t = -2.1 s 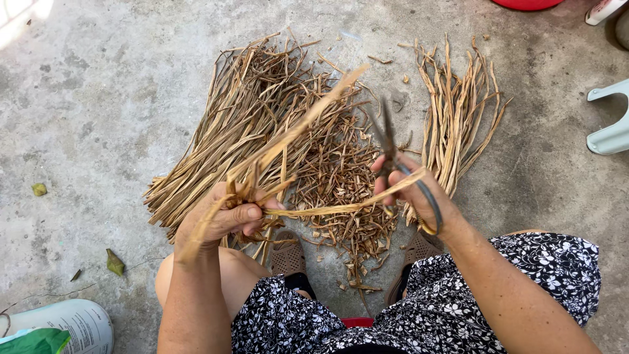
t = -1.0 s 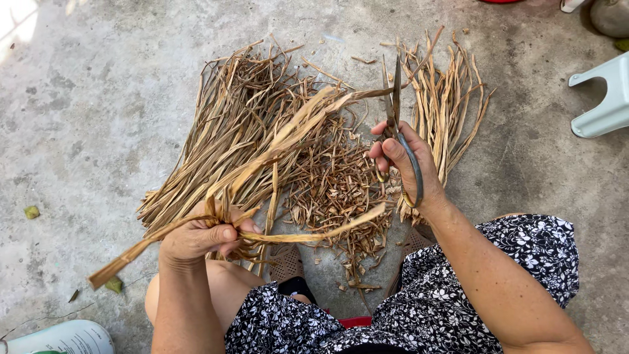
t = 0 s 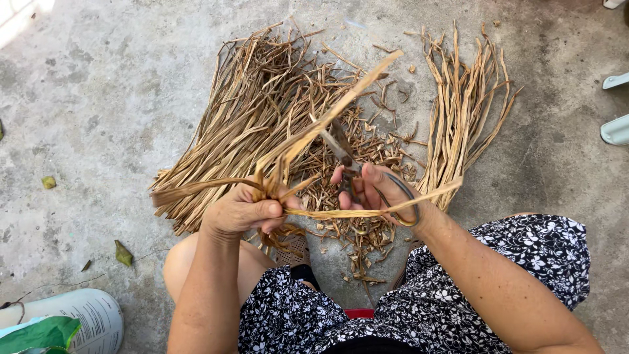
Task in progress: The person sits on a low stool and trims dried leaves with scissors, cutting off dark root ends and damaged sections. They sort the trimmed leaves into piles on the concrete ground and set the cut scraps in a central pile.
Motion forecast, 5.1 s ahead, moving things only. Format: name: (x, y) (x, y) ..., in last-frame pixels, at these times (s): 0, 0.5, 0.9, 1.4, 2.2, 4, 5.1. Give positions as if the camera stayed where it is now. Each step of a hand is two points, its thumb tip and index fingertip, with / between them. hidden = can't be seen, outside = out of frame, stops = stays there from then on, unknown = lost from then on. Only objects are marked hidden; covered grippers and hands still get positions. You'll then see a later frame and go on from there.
metal scissors: (352, 167) (378, 141) (332, 160) (448, 86) outside hidden (504, 83)
bunch of long thin dried leaves: (267, 192) (262, 148) (295, 133) (404, 159) (406, 87) hidden hidden
left hand: (275, 209)/(292, 206) (268, 150)/(292, 143) (289, 110)/(309, 117) (411, 199)/(413, 168) (420, 69)/(419, 73) (278, 187)/(252, 169) (257, 139)/(257, 139)
right hand: (370, 169)/(338, 183) (355, 168)/(355, 150) (317, 199)/(323, 160) (411, 113)/(421, 93) outside unknown

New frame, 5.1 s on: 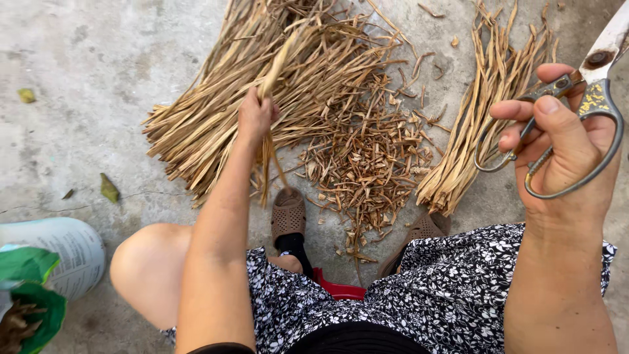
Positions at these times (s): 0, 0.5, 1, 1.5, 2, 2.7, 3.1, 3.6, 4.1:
metal scissors: (585, 88) (483, 81) (380, 117) (397, 120) (408, 126) (432, 92) (457, 85) (446, 87) (429, 78)
bunch of broad dried leaves with dark ends: (267, 88) (234, 57) (345, 87) (380, 155) (379, 143) (325, 81) (335, 97) (371, 114) (371, 128)
left hand: (270, 91)/(270, 91) outside (313, 29)/(325, 25) (366, 153)/(394, 129) (370, 136)/(382, 111) (336, 86)/(352, 79) (353, 103)/(360, 96) (376, 127)/(382, 106) (373, 130)/(388, 106)
right hand: (546, 105)/(545, 89) (433, 120)/(450, 77) (356, 156)/(361, 111) (380, 140)/(369, 134) (396, 111)/(373, 131) (408, 109)/(415, 93) (406, 122)/(440, 86) (402, 118)/(436, 76) (398, 116)/(431, 73)

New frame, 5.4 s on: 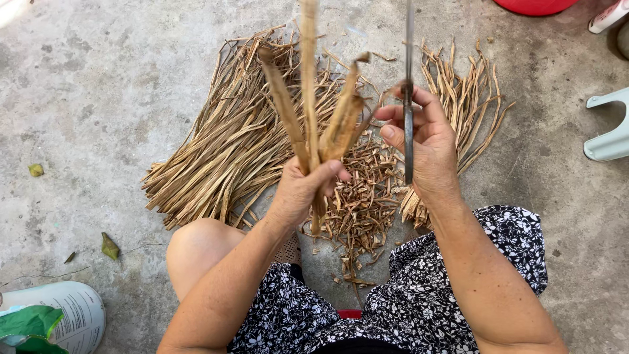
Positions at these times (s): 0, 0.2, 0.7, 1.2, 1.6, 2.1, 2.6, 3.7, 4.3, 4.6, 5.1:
metal scissors: (408, 98) (405, 106) (384, 131) (365, 148) (425, 105) (456, 99) (370, 146) (376, 157) stops
bunch of broad dried leaves with dark ends: (316, 157) (295, 146) (276, 143) (284, 145) (230, 136) (172, 138) (298, 129) (283, 154) stops
left hand: (336, 164)/(339, 161) (310, 148)/(314, 150) (287, 139)/(294, 143) (294, 141)/(302, 141) (241, 125)/(248, 120) (180, 123)/(185, 117) (306, 131)/(316, 119) (309, 156)/(310, 153) (304, 154)/(306, 158) stops
right hand: (383, 129)/(400, 92) (386, 138)/(395, 102) (373, 165)/(376, 133) (360, 181)/(360, 145) (411, 124)/(409, 118) (440, 109)/(436, 106) (369, 177)/(364, 153) (370, 191)/(372, 153) (368, 191)/(370, 153) stops

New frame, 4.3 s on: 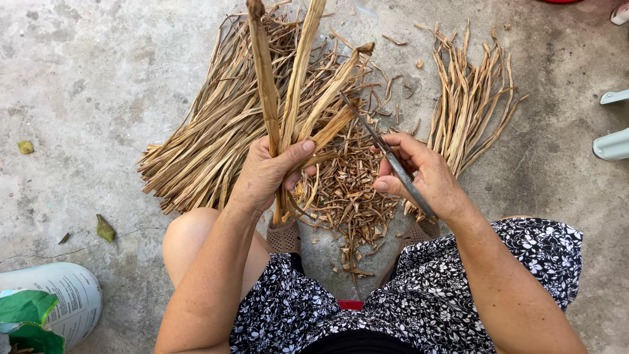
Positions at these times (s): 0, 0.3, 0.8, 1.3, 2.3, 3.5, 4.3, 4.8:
metal scissors: (385, 150) (384, 151) (385, 152) (383, 154) (400, 137) (396, 113) (442, 96) (398, 113)
bunch of broad dried leaves with dark ends: (287, 143) (286, 143) (285, 145) (286, 145) (297, 161) (331, 162) (356, 166) (351, 179)
left hand: (310, 144)/(312, 149) (309, 146)/(312, 148) (309, 147)/(308, 149) (310, 148)/(311, 152) (318, 165)/(318, 170) (341, 171)/(349, 168) (347, 192)/(355, 193) (344, 178)/(356, 183)
right hand: (375, 186)/(378, 146) (375, 189)/(375, 150) (375, 191)/(377, 146) (373, 189)/(374, 154) (387, 171)/(390, 145) (367, 149)/(379, 117) (401, 128)/(419, 93) (367, 152)/(378, 112)

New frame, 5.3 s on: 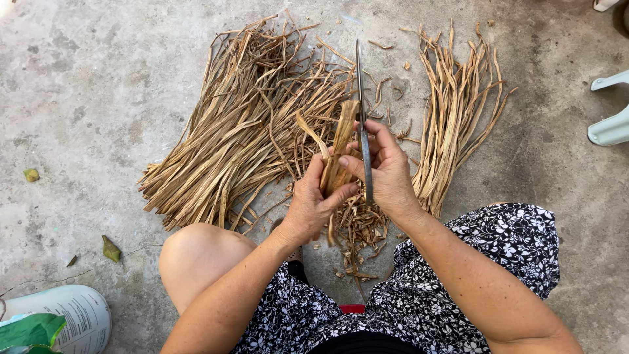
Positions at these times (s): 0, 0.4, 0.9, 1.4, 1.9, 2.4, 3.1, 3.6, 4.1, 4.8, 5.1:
metal scissors: (362, 126) (383, 110) (392, 104) (395, 104) (376, 117) (361, 132) (333, 154) (356, 135) (357, 137) (380, 120) (389, 122)
bunch of broad dried leaves with dark ends: (336, 167) (346, 171) (332, 166) (325, 161) (290, 172) (305, 172) (301, 168) (307, 169) (332, 160) (333, 180) (316, 177)
left hand: (354, 187)/(340, 149) (356, 196)/(344, 157) (345, 178)/(333, 151) (338, 172)/(337, 160) (305, 152)/(311, 142) (316, 151)/(317, 136) (309, 144)/(305, 128) (313, 148)/(318, 139) (346, 164)/(333, 142) (335, 165)/(345, 153) (325, 154)/(328, 152)
right hand: (343, 158)/(355, 123) (363, 142)/(374, 110) (370, 135)/(376, 110) (369, 132)/(380, 106) (362, 149)/(370, 112) (339, 166)/(358, 121) (325, 188)/(338, 149) (340, 163)/(347, 138) (336, 166)/(352, 129) (357, 156)/(364, 122) (363, 156)/(368, 119)

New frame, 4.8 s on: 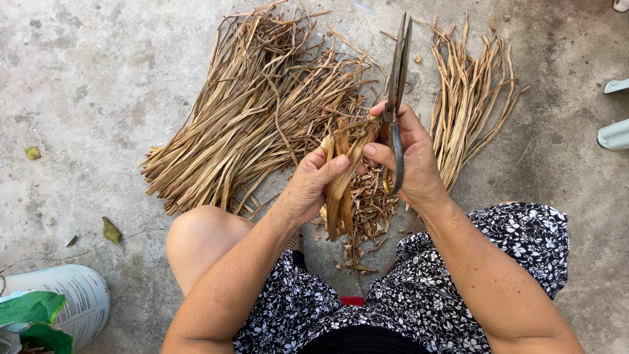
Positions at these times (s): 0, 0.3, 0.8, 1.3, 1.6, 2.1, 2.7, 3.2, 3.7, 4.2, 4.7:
metal scissors: (391, 113) (400, 115) (362, 136) (342, 146) (340, 146) (382, 115) (401, 97) (374, 116) (418, 93) (429, 106) (352, 161)
bunch of broad dried leaves with dark ends: (339, 172) (322, 169) (315, 163) (312, 161) (312, 161) (319, 162) (348, 179) (356, 189) (326, 168) (243, 158) (264, 153)
left hand: (342, 158)/(353, 146) (333, 145)/(335, 144) (325, 139)/(319, 131) (320, 136)/(314, 129) (321, 136)/(315, 129) (332, 144)/(334, 137) (369, 191)/(361, 177) (367, 197)/(360, 186) (349, 161)/(353, 148) (247, 116)/(238, 96) (265, 109)/(271, 101)
right hand: (365, 150)/(374, 115) (372, 150)/(379, 112) (340, 169)/(364, 125) (324, 185)/(348, 141) (329, 178)/(344, 147) (359, 140)/(368, 119) (370, 130)/(373, 108) (352, 146)/(356, 129) (382, 123)/(396, 101) (394, 143)/(398, 113) (350, 196)/(343, 172)

